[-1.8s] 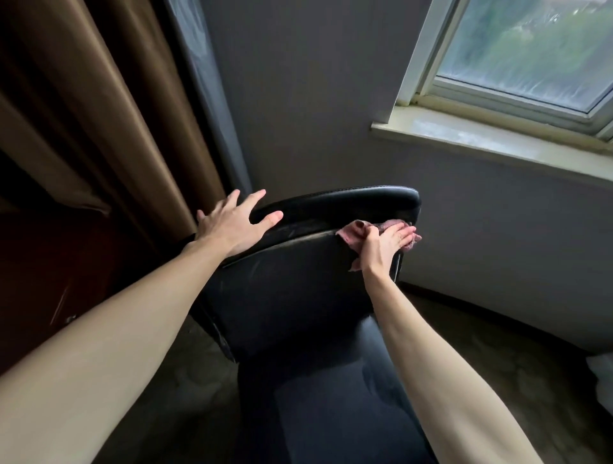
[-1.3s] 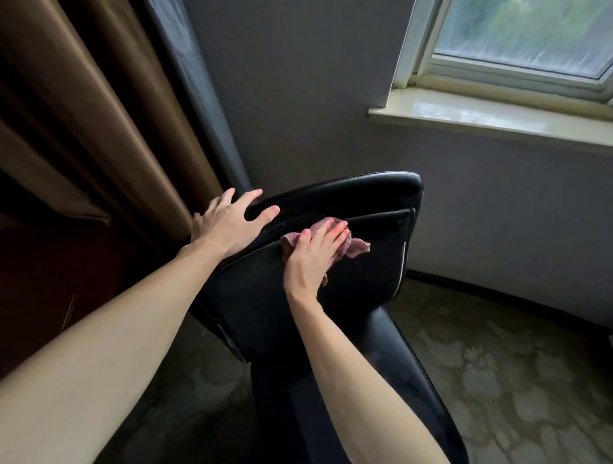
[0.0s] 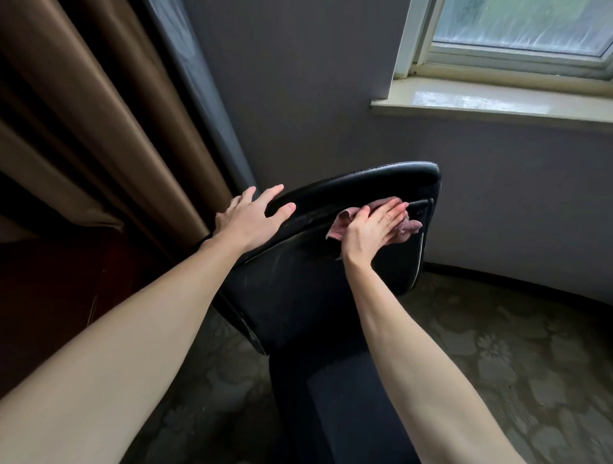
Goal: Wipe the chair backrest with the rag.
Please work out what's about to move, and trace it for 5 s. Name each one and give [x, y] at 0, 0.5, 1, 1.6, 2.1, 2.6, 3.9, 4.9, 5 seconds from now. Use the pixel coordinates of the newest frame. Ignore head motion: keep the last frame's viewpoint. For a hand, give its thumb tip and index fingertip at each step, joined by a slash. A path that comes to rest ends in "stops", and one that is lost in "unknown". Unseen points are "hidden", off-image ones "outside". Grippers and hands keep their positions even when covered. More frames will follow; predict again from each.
pink rag: [374, 222] [305, 251] [320, 233] [319, 237] [319, 243] [249, 273] [303, 238] [422, 184] [427, 187]
left hand: [290, 204]/[279, 187] [286, 206]/[277, 191] [258, 210]/[260, 197] [255, 210]/[258, 201] [258, 212]/[261, 199] [257, 211]/[261, 200] [263, 206]/[268, 195] [349, 179]/[342, 159] [349, 180]/[343, 159]
right hand: [368, 207]/[399, 202] [294, 245]/[317, 220] [290, 229]/[317, 205] [301, 222]/[335, 218] [307, 232]/[337, 219] [225, 275]/[246, 247] [282, 232]/[310, 212] [410, 173]/[422, 153] [431, 172]/[445, 157]

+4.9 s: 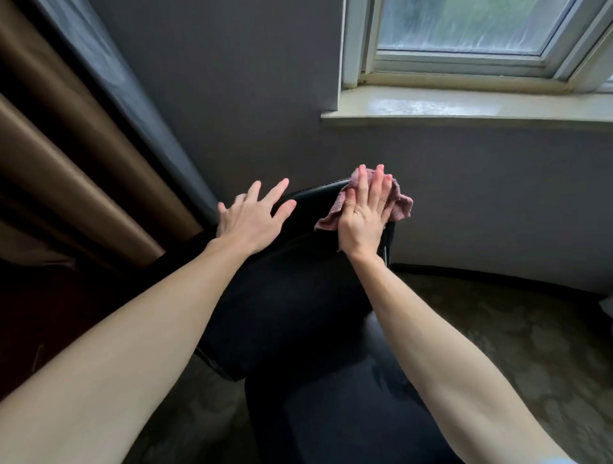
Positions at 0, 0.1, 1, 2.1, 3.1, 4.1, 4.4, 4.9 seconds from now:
pink rag: [368, 199] [375, 201] [368, 236] [371, 224] [438, 251] [443, 252] [456, 227] [458, 248]
left hand: [289, 202]/[283, 180] [289, 202]/[284, 180] [355, 201]/[355, 166] [354, 201]/[353, 167] [425, 216]/[435, 178] [435, 217]/[446, 178] [445, 209]/[443, 178] [470, 206]/[458, 177]
right hand: [353, 189]/[365, 167] [376, 186]/[390, 169] [370, 229]/[386, 212] [368, 214]/[383, 196] [463, 227]/[449, 216] [470, 227]/[454, 218] [482, 202]/[462, 194] [479, 218]/[457, 208]

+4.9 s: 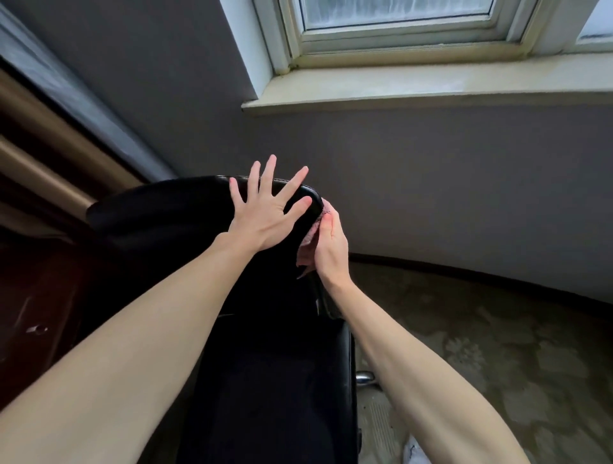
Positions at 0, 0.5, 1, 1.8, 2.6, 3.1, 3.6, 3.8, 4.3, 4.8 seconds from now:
pink rag: [311, 241] [314, 241] [303, 232] [262, 184] [226, 181] [232, 191] [246, 191] [262, 195] [292, 209] [312, 227]
left hand: [307, 198]/[304, 167] [309, 195]/[305, 163] [280, 219]/[256, 192] [200, 220]/[168, 176] [178, 253]/[155, 211] [195, 247]/[166, 208] [214, 229]/[176, 206] [224, 226]/[182, 206] [287, 246]/[237, 219] [308, 262]/[271, 236]
right hand: [330, 211]/[320, 199] [329, 213]/[319, 203] [312, 203]/[299, 192] [215, 171]/[223, 173] [181, 176]/[191, 179] [215, 167]/[222, 172] [235, 171]/[233, 167] [255, 175]/[250, 166] [293, 190]/[283, 171] [317, 213]/[318, 182]

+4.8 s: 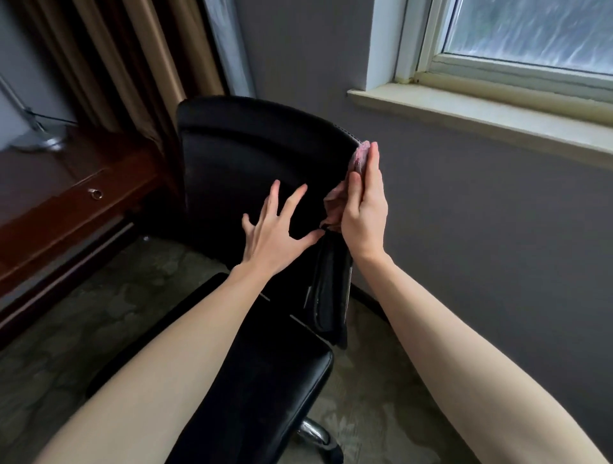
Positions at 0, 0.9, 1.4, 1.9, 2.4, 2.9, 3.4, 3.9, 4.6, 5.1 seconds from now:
pink rag: [345, 189] [334, 234] [328, 260] [331, 301] [327, 280] [326, 232] [326, 305] [321, 253] [319, 235] [326, 280]
left hand: [321, 228]/[302, 181] [317, 240]/[309, 211] [321, 242]/[307, 209] [325, 243]/[310, 209] [324, 243]/[310, 209] [318, 235]/[303, 202] [319, 233]/[302, 200] [317, 233]/[300, 200] [313, 235]/[301, 203] [317, 240]/[305, 207]
right hand: [358, 175]/[375, 145] [344, 220]/[357, 193] [338, 245]/[350, 220] [339, 286]/[345, 267] [338, 263]/[343, 243] [340, 211]/[345, 187] [335, 288]/[332, 274] [338, 233]/[333, 215] [341, 212]/[335, 195] [341, 260]/[336, 244]

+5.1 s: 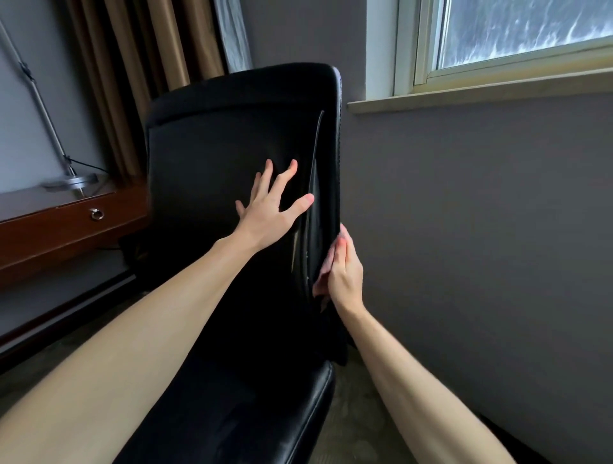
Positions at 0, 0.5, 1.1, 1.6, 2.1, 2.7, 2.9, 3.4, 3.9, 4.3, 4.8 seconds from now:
pink rag: [326, 270] [328, 288] [324, 267] [321, 230] [326, 289] [356, 263] [319, 262] [289, 250] [291, 204] [295, 209] [295, 261]
left hand: [310, 194]/[296, 160] [309, 195]/[298, 161] [308, 197]/[298, 162] [305, 198]/[295, 163] [302, 198]/[293, 165] [315, 215]/[311, 201] [320, 227]/[317, 228] [285, 220]/[280, 204] [291, 213]/[288, 184] [311, 228]/[298, 183] [320, 276]/[288, 232]
right hand: [343, 237]/[337, 224] [344, 258]/[341, 246] [338, 236]/[336, 221] [340, 194]/[337, 178] [342, 258]/[340, 246] [342, 226]/[338, 227] [327, 224]/[322, 226] [339, 186]/[318, 206] [329, 206]/[326, 194] [331, 207]/[332, 194] [331, 211]/[332, 199]

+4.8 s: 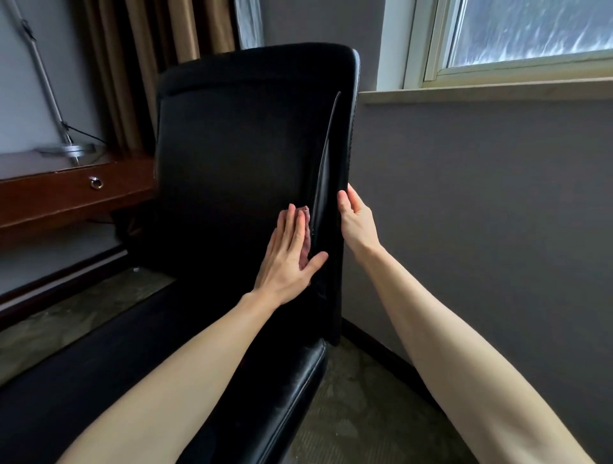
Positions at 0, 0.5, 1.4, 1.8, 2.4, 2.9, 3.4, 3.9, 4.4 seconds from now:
pink rag: [302, 236] [299, 217] [307, 230] [315, 171] [306, 250] [311, 186] [310, 197] [301, 255] [298, 204]
left hand: [324, 252]/[296, 208] [323, 235]/[295, 189] [333, 251]/[306, 201] [346, 186]/[313, 139] [337, 267]/[302, 221] [340, 199]/[308, 156] [338, 210]/[305, 165] [325, 274]/[300, 226] [330, 216]/[293, 174]
right hand: [339, 192]/[339, 181] [341, 202]/[346, 195] [344, 204]/[348, 198] [343, 202]/[348, 197] [344, 204]/[347, 200] [342, 202]/[345, 200] [335, 224]/[341, 216] [333, 225]/[341, 218] [331, 220]/[335, 216]

